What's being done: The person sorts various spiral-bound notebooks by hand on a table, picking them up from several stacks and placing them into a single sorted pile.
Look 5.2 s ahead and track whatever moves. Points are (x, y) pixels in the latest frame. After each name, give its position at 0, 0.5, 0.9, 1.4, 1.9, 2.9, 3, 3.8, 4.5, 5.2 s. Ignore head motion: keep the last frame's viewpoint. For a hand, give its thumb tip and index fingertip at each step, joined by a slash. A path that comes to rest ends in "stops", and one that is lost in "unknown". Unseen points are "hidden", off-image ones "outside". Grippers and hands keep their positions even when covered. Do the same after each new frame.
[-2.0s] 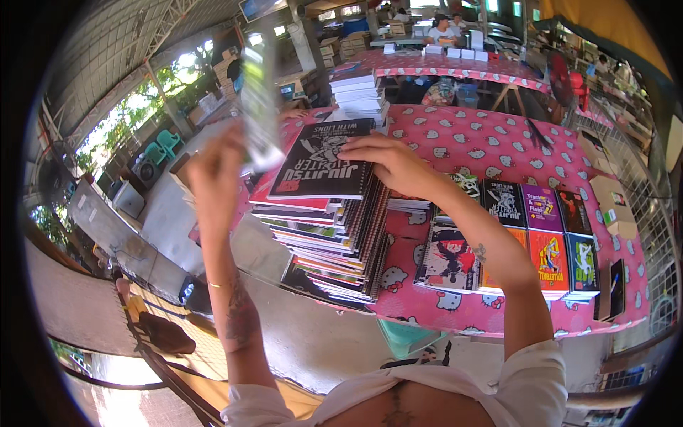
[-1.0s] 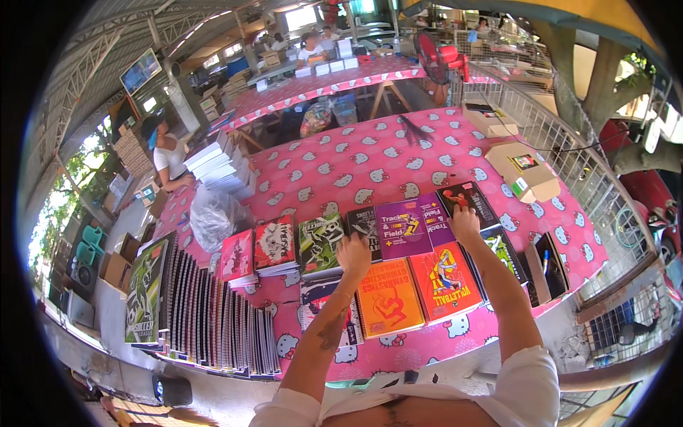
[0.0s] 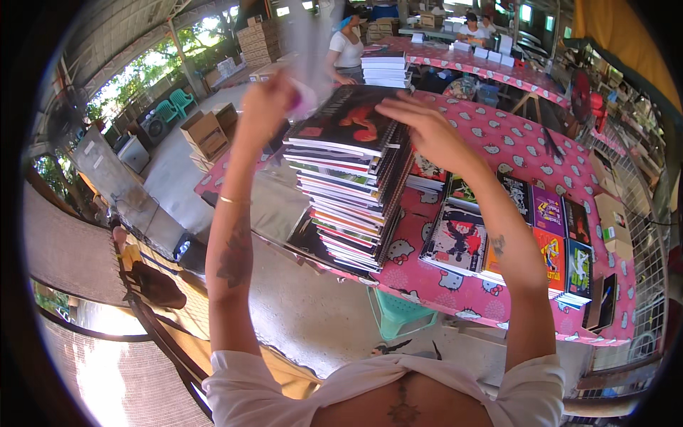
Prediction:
purple track and field notebook: (304, 59) (326, 116) (326, 116) (326, 116) (326, 116) hidden hidden hidden hidden hidden
blue and green tennis notebook: (578, 269) (578, 269) (573, 268) (571, 120) (389, 116) hidden hidden hidden hidden hidden
red-orange volleyball notebook: (550, 259) (550, 259) (559, 243) (162, 191) (315, 104) (353, 109) (356, 109) (367, 104) stops
orange gymnastics notebook: (495, 256) (495, 256) (495, 256) (495, 256) (495, 256) (495, 256) (495, 256) (495, 256) (583, 95) (421, 124)
grey and red karate notebook: (457, 239) (457, 239) (457, 239) (457, 239) (457, 239) (457, 239) (457, 239) (457, 239) (253, 161) (366, 134)
red basketball notebook: (429, 170) (429, 170) (429, 170) (429, 170) (429, 170) (429, 170) (429, 170) (429, 170) (429, 170) (445, 163)
left hand: (286, 82)/(286, 82) (543, 298)/(558, 272) (547, 256)/(556, 245) (155, 66)/(138, 62) (347, 54)/(334, 64) (327, 137)/(317, 98) (353, 151)/(339, 107) (446, 265)/(454, 244) (212, 123)/(215, 101) (322, 127)/(322, 115)
right hand: (419, 125)/(389, 106) (576, 261)/(580, 266) (556, 276)/(567, 270) (587, 159)/(594, 140) (380, 94)/(382, 70) (355, 71)/(376, 63) (351, 74)/(374, 65) (473, 279)/(486, 245) (565, 130)/(577, 106) (442, 176)/(455, 159)

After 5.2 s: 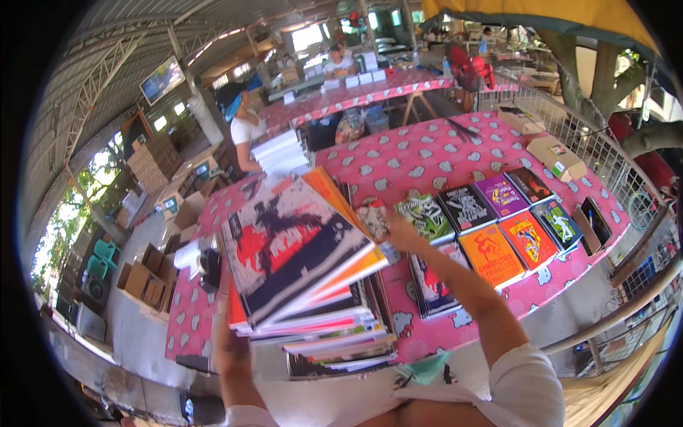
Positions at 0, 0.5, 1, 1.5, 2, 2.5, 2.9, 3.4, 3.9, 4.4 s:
red basketball notebook: (374, 221) (367, 173) (259, 245) hidden hidden hidden hidden hidden hidden hidden
pink sports notebook: hidden hidden (82, 166) (261, 236) (261, 236) (261, 236) hidden hidden hidden hidden
black jiujitsu notebook: (466, 208) (466, 208) (466, 208) (466, 208) (469, 195) (530, 88) (273, 249) hidden hidden hidden
green soccer notebook: (425, 218) (425, 218) (425, 218) (425, 218) (401, 227) (492, 327) (151, 224) (265, 234) (279, 237) (279, 239)
left hand: (246, 271)/(237, 255) (228, 262)/(218, 249) unknown
right hand: (381, 236)/(382, 212) (394, 166)/(394, 161) (289, 278)/(277, 243) (453, 207)/(459, 198) (462, 203)/(463, 188) (509, 89)/(508, 61) (305, 216)/(290, 185) (290, 151)/(293, 147) (251, 156)/(269, 161) (226, 190)/(250, 169)

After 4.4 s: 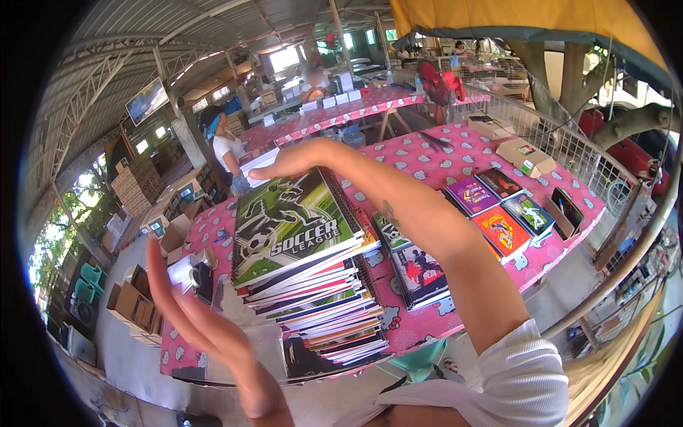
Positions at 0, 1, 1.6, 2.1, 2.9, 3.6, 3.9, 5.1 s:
green soccer notebook: (291, 224) (284, 223) (258, 232) (258, 232) (258, 232) hidden hidden hidden
purple track and field notebook: (472, 195) (472, 195) (472, 195) (455, 208) (494, 195) (257, 220) (271, 213) hidden
black notebook with red figure: (498, 184) (498, 184) (498, 184) (503, 179) (518, 124) (311, 221) hidden hidden
blue and green tennis notebook: (528, 213) (528, 213) (528, 213) (528, 213) (528, 213) (528, 213) (528, 213) (523, 130)
red-orange volleyball notebook: (501, 230) (501, 230) (501, 230) (501, 230) (501, 230) (501, 230) (501, 230) (309, 158)
left hand: (194, 288)/(161, 241) (221, 254)/(243, 225) (412, 417)/(446, 380) (449, 211)/(441, 190) (481, 214)/(481, 202) (222, 226)/(216, 204) (238, 216)/(233, 203) (402, 280)/(321, 261)
right hand: (248, 179)/(264, 166) (342, 184)/(320, 157) (447, 220)/(453, 206) (483, 188)/(487, 174) (523, 137)/(527, 133) (310, 195)/(302, 167) (305, 177)/(308, 160) (536, 138)/(529, 132)

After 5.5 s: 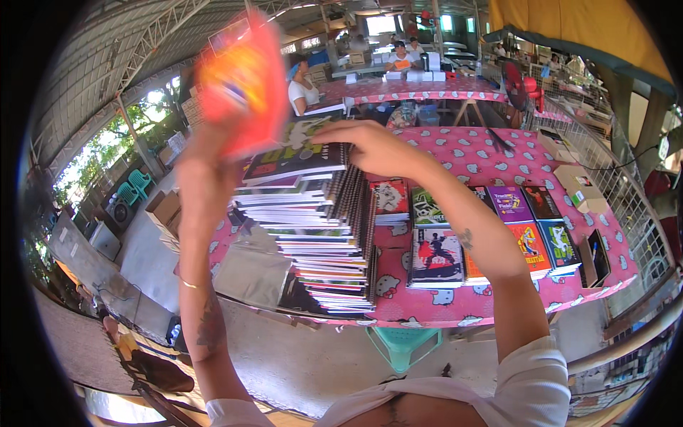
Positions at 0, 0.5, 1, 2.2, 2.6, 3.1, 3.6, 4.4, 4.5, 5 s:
blue and green tennis notebook: (299, 147) (338, 148) (338, 148) hidden hidden hidden hidden hidden hidden hidden
red-orange volleyball notebook: (242, 85) (284, 159) (284, 159) (284, 159) hidden hidden hidden hidden hidden hidden
orange gymnastics notebook: (475, 267) (479, 251) (468, 69) (386, 172) (386, 172) hidden hidden hidden hidden hidden
grey and red karate notebook: (435, 254) (428, 255) (167, 177) (331, 190) (331, 190) hidden hidden hidden hidden hidden
red basketball notebook: (390, 199) (390, 199) (390, 199) (399, 42) (358, 145) (351, 150) hidden hidden hidden hidden
pink sports notebook: hidden hidden hidden (280, 125) (257, 130) (298, 147) (288, 135) (288, 135) (288, 135) hidden
black jiujitsu notebook: (480, 199) (480, 199) (480, 199) (480, 199) (480, 199) (480, 199) (481, 203) (518, 157) (512, 123) hidden
green soccer notebook: (428, 207) (428, 207) (428, 207) (428, 207) (428, 207) (428, 207) (428, 207) (448, 173) (427, 120) (290, 122)
left hand: (226, 157)/(227, 123) (432, 292)/(433, 267) (192, 278)/(179, 262) (262, 158)/(260, 153) (227, 167)/(247, 147) (242, 157)/(282, 137) (347, 311)/(373, 289) (440, 184)/(441, 159) (409, 167)/(406, 130) (229, 141)/(227, 130)
right hand: (351, 142)/(318, 130) (463, 253)/(475, 247) (477, 115)/(473, 91) (410, 96)/(416, 84) (368, 105)/(346, 94) (345, 114)/(332, 90) (457, 197)/(465, 197) (519, 163)/(518, 161) (513, 138)/(513, 135) (376, 121)/(361, 109)

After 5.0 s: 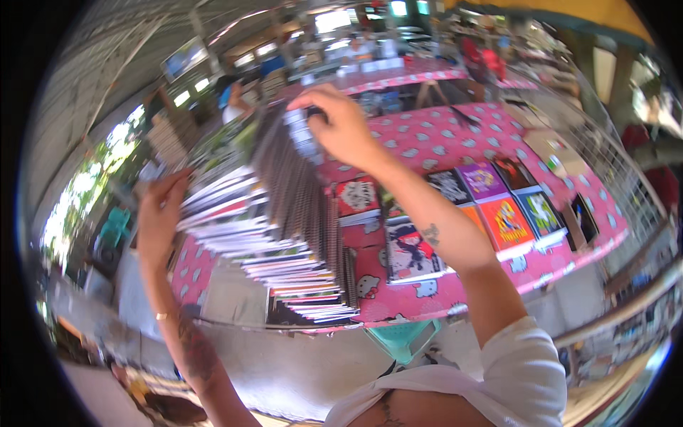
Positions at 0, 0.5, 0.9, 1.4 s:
purple track and field notebook: (481, 180) (505, 180) (486, 182) (483, 139)
black notebook with red figure: (514, 173) (514, 173) (510, 176) (499, 154)
left hand: (171, 179)/(169, 167) (438, 186)/(429, 167) (458, 197)/(445, 185) (446, 168)/(441, 158)
right hand: (313, 125)/(295, 116) (459, 186)/(469, 174) (490, 183)/(497, 176) (504, 152)/(509, 147)

